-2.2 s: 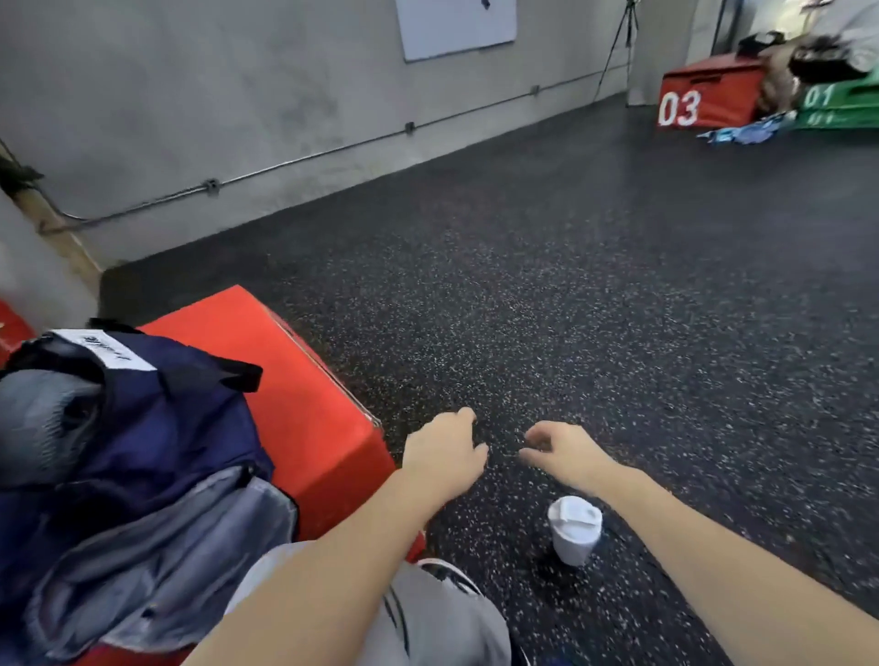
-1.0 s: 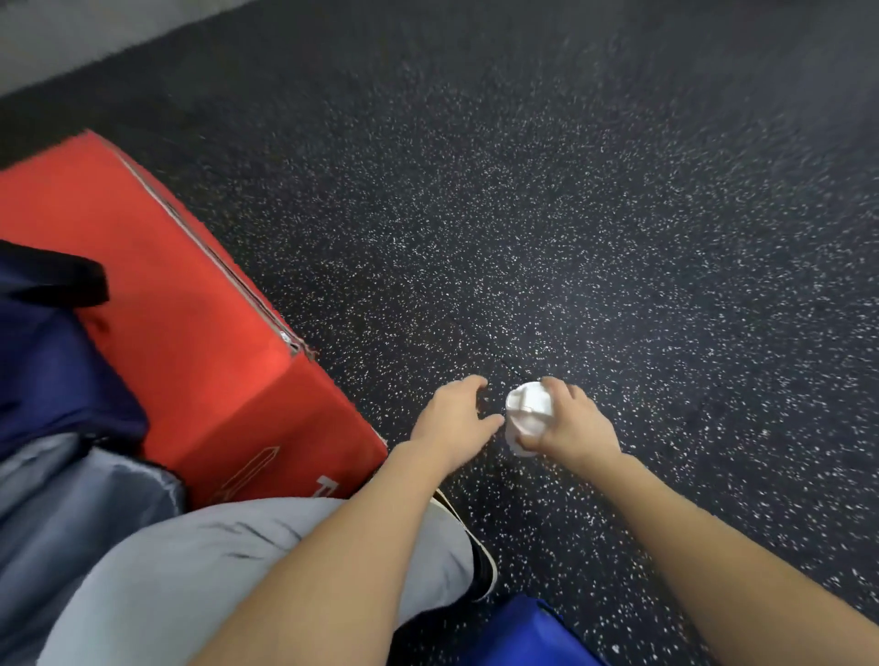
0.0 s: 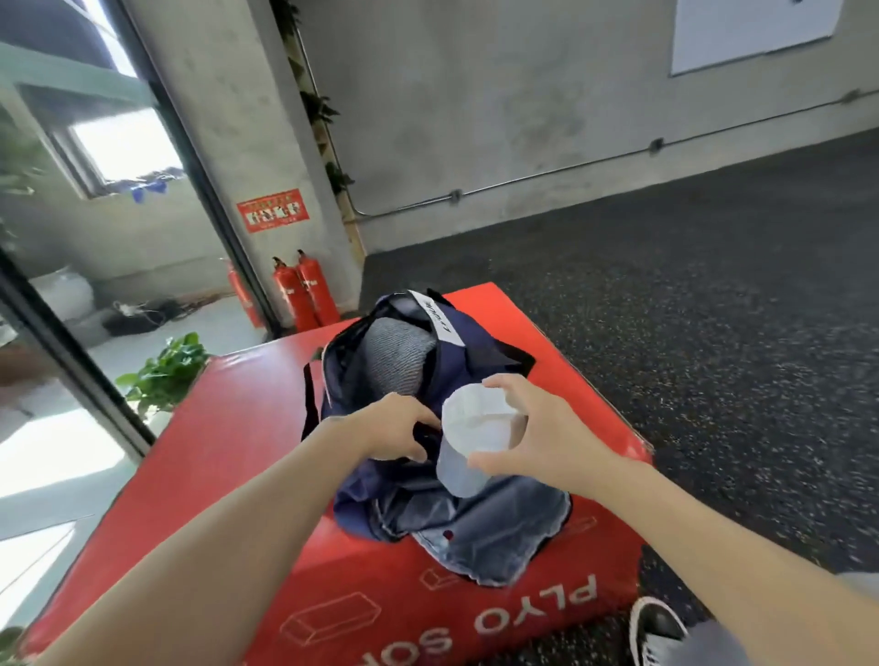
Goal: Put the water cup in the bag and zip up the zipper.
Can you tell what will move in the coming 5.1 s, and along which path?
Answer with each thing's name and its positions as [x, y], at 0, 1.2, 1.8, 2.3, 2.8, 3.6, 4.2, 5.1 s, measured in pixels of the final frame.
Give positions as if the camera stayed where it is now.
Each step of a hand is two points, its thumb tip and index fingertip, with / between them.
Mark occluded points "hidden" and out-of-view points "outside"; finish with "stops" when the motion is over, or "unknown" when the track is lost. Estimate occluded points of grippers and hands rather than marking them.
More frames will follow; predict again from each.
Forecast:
white lidded water cup: [474, 437] [440, 402] [434, 397] [436, 396] [431, 402] [436, 414] [440, 411] [450, 436]
navy blue duffel bag: [426, 419] [426, 404] [428, 399] [433, 401] [430, 404] [434, 407] [435, 406] [439, 418]
left hand: [426, 453]/[441, 428] [426, 341]/[439, 332] [445, 341]/[461, 328] [443, 336]/[460, 325] [450, 347]/[461, 334] [433, 367]/[450, 331] [423, 358]/[451, 338] [436, 384]/[458, 350]
right hand: [469, 455]/[481, 383] [429, 444]/[451, 372] [427, 417]/[446, 389] [410, 412]/[437, 385] [425, 414]/[444, 398] [426, 420]/[448, 390] [414, 429]/[455, 387] [436, 423]/[456, 407]

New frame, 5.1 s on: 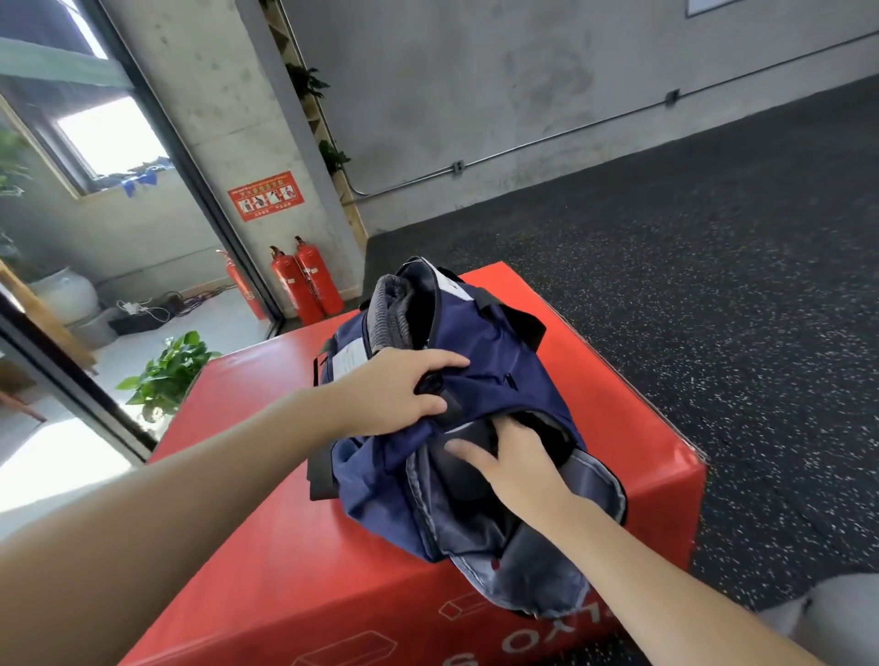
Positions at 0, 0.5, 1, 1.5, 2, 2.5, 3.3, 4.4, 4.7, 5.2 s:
navy blue duffel bag: [450, 419] [429, 422] [423, 393] [424, 371] [415, 365] [411, 363] [404, 364] [404, 381] [410, 392] [408, 411]
left hand: [444, 400]/[469, 356] [419, 360]/[410, 306] [340, 306]/[349, 285] [354, 303]/[376, 300] [331, 286]/[341, 283] [319, 284]/[337, 284] [361, 291]/[365, 287] [403, 331]/[414, 322] [395, 313]/[408, 306] [393, 372]/[415, 337]
right hand: [447, 443]/[469, 419] [474, 386]/[474, 386] [386, 270]/[380, 276] [375, 298]/[374, 296] [346, 287]/[349, 279] [349, 271]/[352, 273] [375, 276]/[374, 279] [408, 286]/[409, 290] [416, 299]/[417, 306] [424, 333]/[445, 337]

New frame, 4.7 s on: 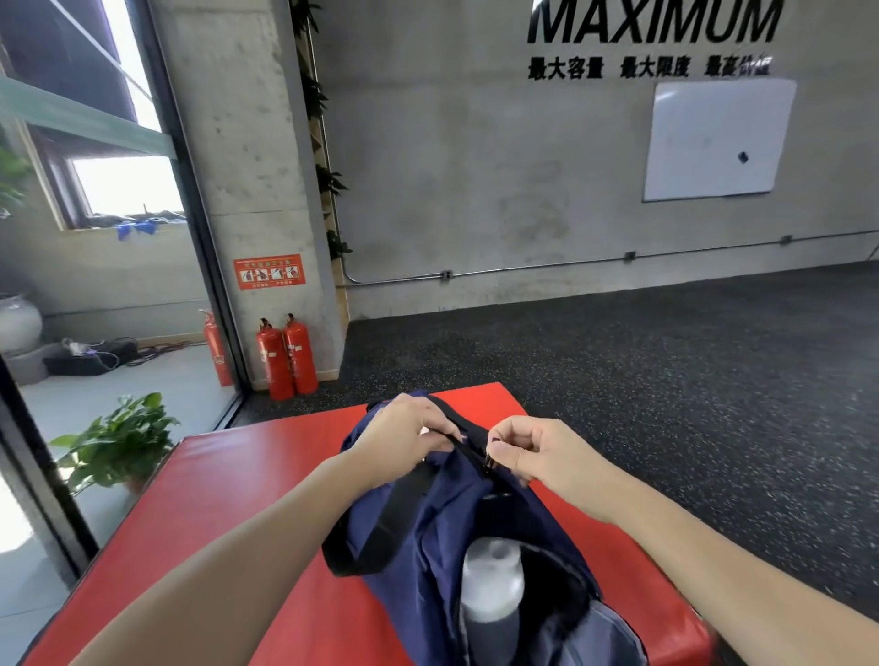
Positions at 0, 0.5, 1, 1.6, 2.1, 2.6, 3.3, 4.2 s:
navy blue duffel bag: [467, 536] [473, 559] [473, 564] [490, 586] [478, 559] [468, 544] [475, 550] [489, 547]
left hand: [449, 446]/[463, 442] [464, 518]/[490, 487] outside outside outside/[580, 658] outside/[578, 639] [603, 611]/[605, 576] [583, 552]/[588, 568]
right hand: [490, 447]/[493, 456] [490, 480]/[507, 485] [594, 628]/[605, 613] [624, 643]/outside [607, 588]/[581, 593] [600, 634]/[591, 598] [613, 601]/[616, 614] [589, 602]/[598, 596]

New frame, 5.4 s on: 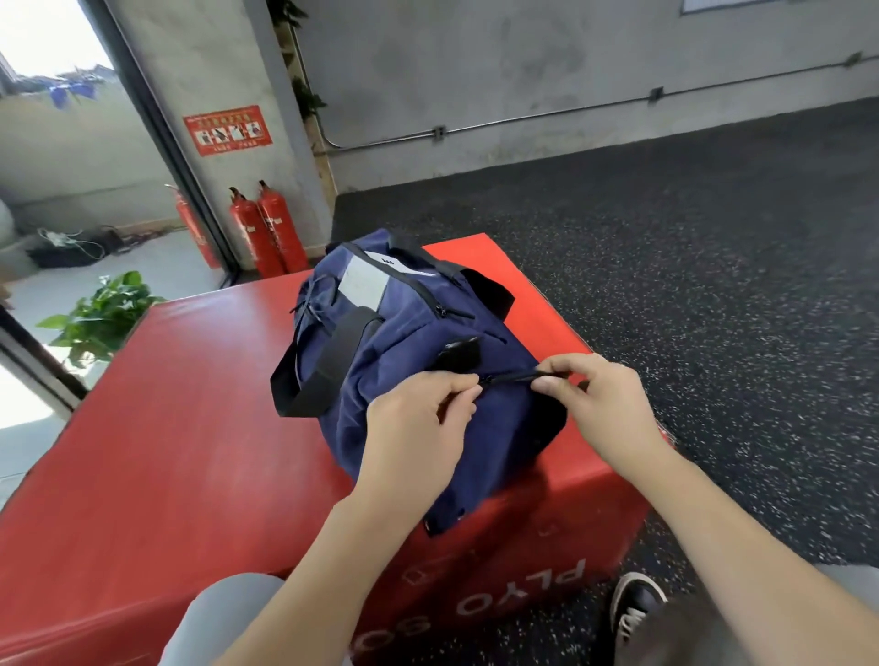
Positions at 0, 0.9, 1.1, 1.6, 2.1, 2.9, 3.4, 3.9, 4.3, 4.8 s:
navy blue duffel bag: [419, 371] [390, 374] [388, 371] [385, 374] [382, 374] [390, 377] [406, 372] [407, 371] [414, 340] [428, 332]
left hand: [470, 390]/[479, 382] [467, 408]/[445, 395] [456, 394]/[448, 384] [435, 395]/[440, 402] [430, 395]/[429, 411] [386, 444]/[391, 463] [420, 524]/[422, 547] [358, 330]/[346, 314] [458, 358]/[453, 350] [323, 289]/[300, 277]
right hand: [536, 385]/[534, 377] [468, 400]/[466, 379] [473, 394]/[464, 373] [460, 380]/[461, 375] [467, 375]/[462, 373] [415, 423]/[402, 403] [438, 386]/[430, 379] [468, 389]/[486, 381] [500, 302]/[516, 292] [479, 315]/[519, 285]

